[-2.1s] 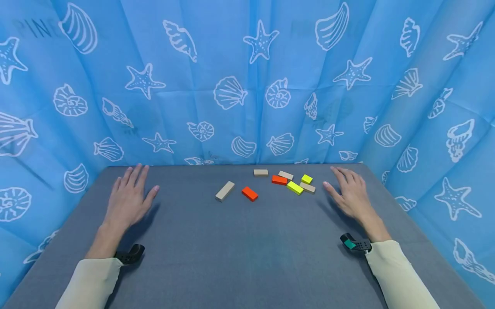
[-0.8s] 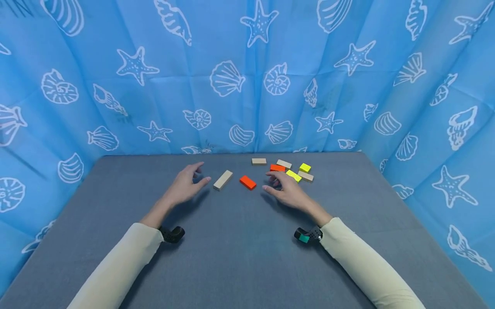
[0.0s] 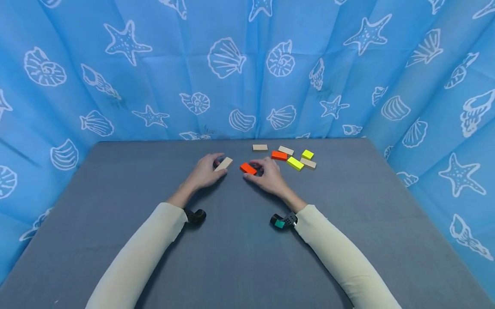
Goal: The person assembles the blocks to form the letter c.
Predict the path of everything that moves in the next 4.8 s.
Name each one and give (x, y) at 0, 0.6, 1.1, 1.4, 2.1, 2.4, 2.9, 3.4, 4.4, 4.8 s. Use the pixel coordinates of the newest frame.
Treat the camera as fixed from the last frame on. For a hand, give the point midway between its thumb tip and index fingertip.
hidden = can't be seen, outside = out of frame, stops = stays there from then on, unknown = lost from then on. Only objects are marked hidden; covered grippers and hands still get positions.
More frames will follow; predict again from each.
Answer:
long plain wooden block: (224, 165) (220, 170) (206, 179) (204, 180) (205, 186) (209, 188) stops
orange block: (248, 169) (248, 169) (248, 170) (248, 170) (243, 174) (239, 178) (239, 178) (239, 178) (228, 173) (227, 173)
left hand: (230, 162) (227, 166) (215, 176) (213, 178) (214, 181) (217, 183) (220, 185) stops
right hand: (252, 169) (252, 170) (252, 171) (252, 171) (247, 175) (244, 178) (243, 181) (242, 181) (235, 183) (233, 184)

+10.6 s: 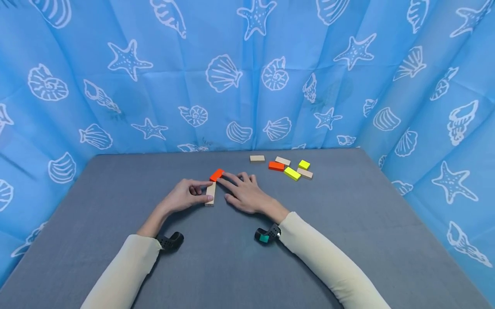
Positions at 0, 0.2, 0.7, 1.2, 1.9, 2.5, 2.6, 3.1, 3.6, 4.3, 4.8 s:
short plain wooden block: (257, 158) (257, 158) (257, 158) (257, 158) (257, 158) (257, 157) (257, 157) (255, 158) (246, 160) (234, 162) (232, 162)
left hand: (218, 191) (217, 188) (218, 184) (218, 184) (217, 176) (217, 172) (218, 172) unknown
right hand: (225, 187) (225, 185) (225, 182) (225, 182) (234, 173) (248, 165) (248, 165) (249, 166) (246, 168) (237, 173) (237, 172)

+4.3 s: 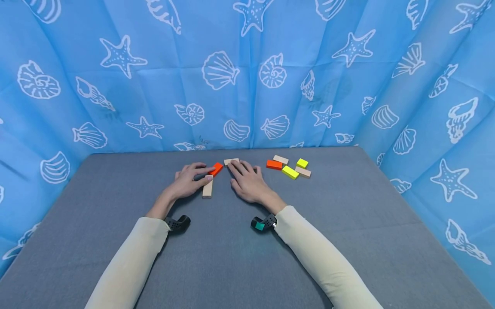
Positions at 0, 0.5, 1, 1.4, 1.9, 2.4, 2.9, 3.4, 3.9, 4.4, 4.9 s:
long neon yellow block: (291, 172) (291, 172) (291, 172) (291, 172) (291, 172) (291, 172) (289, 170) (281, 163) (252, 166) stops

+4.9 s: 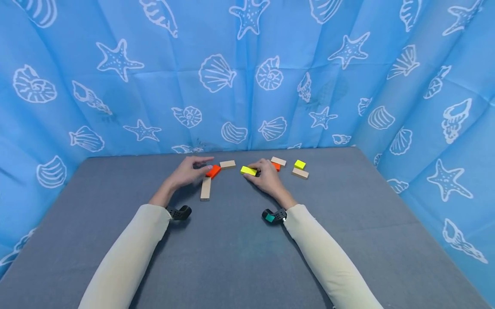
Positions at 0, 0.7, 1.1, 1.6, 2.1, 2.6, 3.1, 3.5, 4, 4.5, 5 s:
left hand: (218, 163) (234, 161) (234, 162) (234, 163) (234, 162) (234, 163) (234, 163) (234, 163) (232, 161) (212, 168) (211, 186)

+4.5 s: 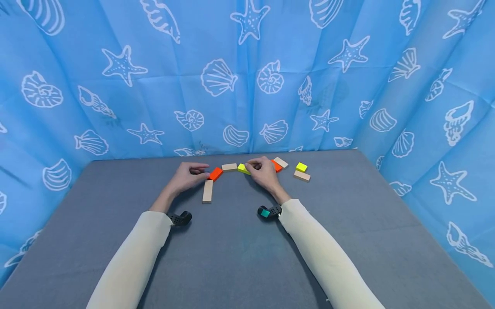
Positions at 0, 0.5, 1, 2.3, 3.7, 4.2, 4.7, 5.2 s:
orange block: (277, 166) (277, 166) (277, 166) (277, 166) (249, 180) (226, 200) (219, 205) (217, 206)
left hand: (214, 171) (213, 188) stops
right hand: (251, 165) (252, 164) (263, 162) (287, 161) (252, 181) (227, 201) (218, 207) (215, 208)

